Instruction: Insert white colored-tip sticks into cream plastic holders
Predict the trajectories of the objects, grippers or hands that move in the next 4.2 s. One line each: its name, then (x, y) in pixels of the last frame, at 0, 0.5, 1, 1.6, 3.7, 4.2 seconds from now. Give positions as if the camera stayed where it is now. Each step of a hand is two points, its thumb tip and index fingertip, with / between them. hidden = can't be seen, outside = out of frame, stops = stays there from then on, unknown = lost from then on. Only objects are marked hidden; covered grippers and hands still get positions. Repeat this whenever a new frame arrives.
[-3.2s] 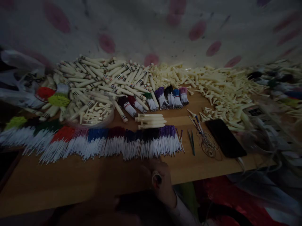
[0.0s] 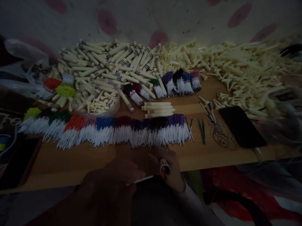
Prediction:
cream plastic slotted holder: (165, 168) (164, 167) (163, 163) (185, 170) hidden hidden
right hand: (148, 154)/(156, 168) (150, 155)/(158, 169) (150, 156)/(159, 169) (170, 163)/(171, 169) unknown

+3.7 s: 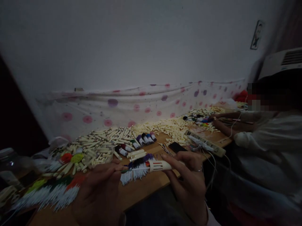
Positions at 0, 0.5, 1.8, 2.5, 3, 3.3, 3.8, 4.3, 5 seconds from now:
cream plastic slotted holder: (159, 166) (156, 168) (138, 156) (137, 161) (127, 162) (119, 165) (114, 170) (110, 175) (124, 129)
dark green tweezers: (162, 157) (162, 157) (162, 157) (159, 159) (157, 161) (152, 173) (140, 163) (133, 158) (134, 123)
left hand: (117, 167)/(114, 173) (132, 167)/(132, 171) (136, 156)/(132, 154) (138, 160)/(133, 161) (129, 161)/(123, 159) (120, 161)/(112, 162) (114, 166)/(112, 166) (111, 173)/(106, 170) (126, 131)/(121, 123)
right hand: (166, 162)/(163, 154) (163, 166)/(160, 158) (149, 156)/(147, 152) (162, 154)/(164, 157) (150, 164)/(153, 166) (148, 175)/(149, 177) (142, 158)/(141, 163) (132, 158)/(132, 157) (137, 124)/(134, 124)

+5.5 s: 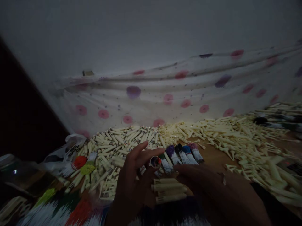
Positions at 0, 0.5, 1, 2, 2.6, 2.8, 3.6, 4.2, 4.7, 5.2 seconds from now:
cream plastic slotted holder: (155, 163) (160, 161) (162, 168) (159, 169) (158, 167) (159, 167) (164, 168) (161, 174) (167, 177) (156, 169)
dark green tweezers: (171, 168) (170, 166) (171, 175) (170, 175) (168, 173) (169, 174) (178, 171) (172, 145) (166, 146) (175, 189)
left hand: (152, 164)/(148, 144) (159, 163)/(154, 145) (157, 166)/(163, 156) (156, 165)/(158, 160) (156, 163)/(157, 158) (156, 163)/(158, 160) (161, 170)/(160, 161) (169, 176)/(163, 164) (169, 174)/(175, 164) (154, 161)/(156, 155)
right hand: (188, 172)/(175, 176) (185, 172)/(176, 167) (188, 179)/(173, 174) (182, 183)/(171, 177) (183, 183)/(173, 184) (185, 182)/(172, 182) (194, 178)/(181, 176) (171, 144)/(166, 153) (167, 141)/(165, 149) (180, 200)/(185, 218)

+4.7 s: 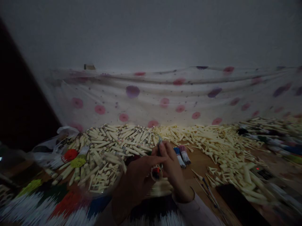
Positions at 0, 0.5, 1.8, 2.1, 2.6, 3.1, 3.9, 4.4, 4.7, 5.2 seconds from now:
cream plastic slotted holder: (157, 172) (149, 164) (154, 162) (155, 160) (157, 162) (156, 163) (159, 165) stops
dark green tweezers: (159, 144) (163, 177) (164, 168) (166, 169) (168, 170) (165, 172) (167, 172) stops
left hand: (159, 169)/(165, 160) (147, 156)/(150, 151) (149, 158)/(151, 150) (149, 157)/(153, 148) (151, 157)/(156, 150) (154, 159)/(155, 155) (155, 160)/(158, 154) (155, 163)/(161, 158) stops
right hand: (161, 140)/(158, 147) (167, 188)/(169, 203) (168, 172)/(167, 182) (173, 175)/(168, 187) (175, 174)/(170, 183) (171, 179)/(167, 187) (175, 178)/(173, 193) (178, 181)/(167, 183) (181, 181)/(172, 190) (180, 178)/(171, 186)

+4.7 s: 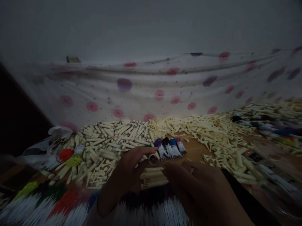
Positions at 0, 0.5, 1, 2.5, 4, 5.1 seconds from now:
cream plastic slotted holder: (153, 160) (154, 160) (155, 159) (158, 158) (151, 175) (151, 163)
dark green tweezers: (161, 165) (161, 164) (163, 163) (165, 160) (164, 175) (159, 170)
left hand: (149, 157)/(155, 152) (149, 158)/(156, 153) (151, 157)/(157, 154) (147, 158)/(153, 153) (146, 172)/(149, 167) (156, 166)/(148, 162)
right hand: (174, 173)/(165, 182) (172, 170)/(165, 178) (175, 170)/(164, 171) (172, 165)/(171, 173) (178, 173)/(172, 185) (175, 174)/(164, 184)

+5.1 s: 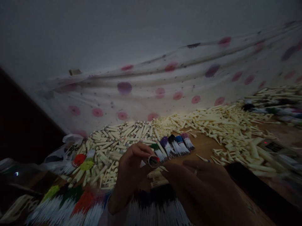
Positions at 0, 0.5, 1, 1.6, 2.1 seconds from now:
cream plastic slotted holder: (153, 161) (151, 158) (151, 159) (148, 156) (150, 161)
left hand: (159, 163)/(150, 160) (156, 162)/(147, 159) (155, 162)/(147, 159) (152, 154)/(141, 156) (150, 158)/(140, 161)
right hand: (176, 170)/(167, 180) (175, 168)/(165, 178) (179, 170)/(175, 189) (169, 172)/(165, 174) (164, 170)/(161, 176)

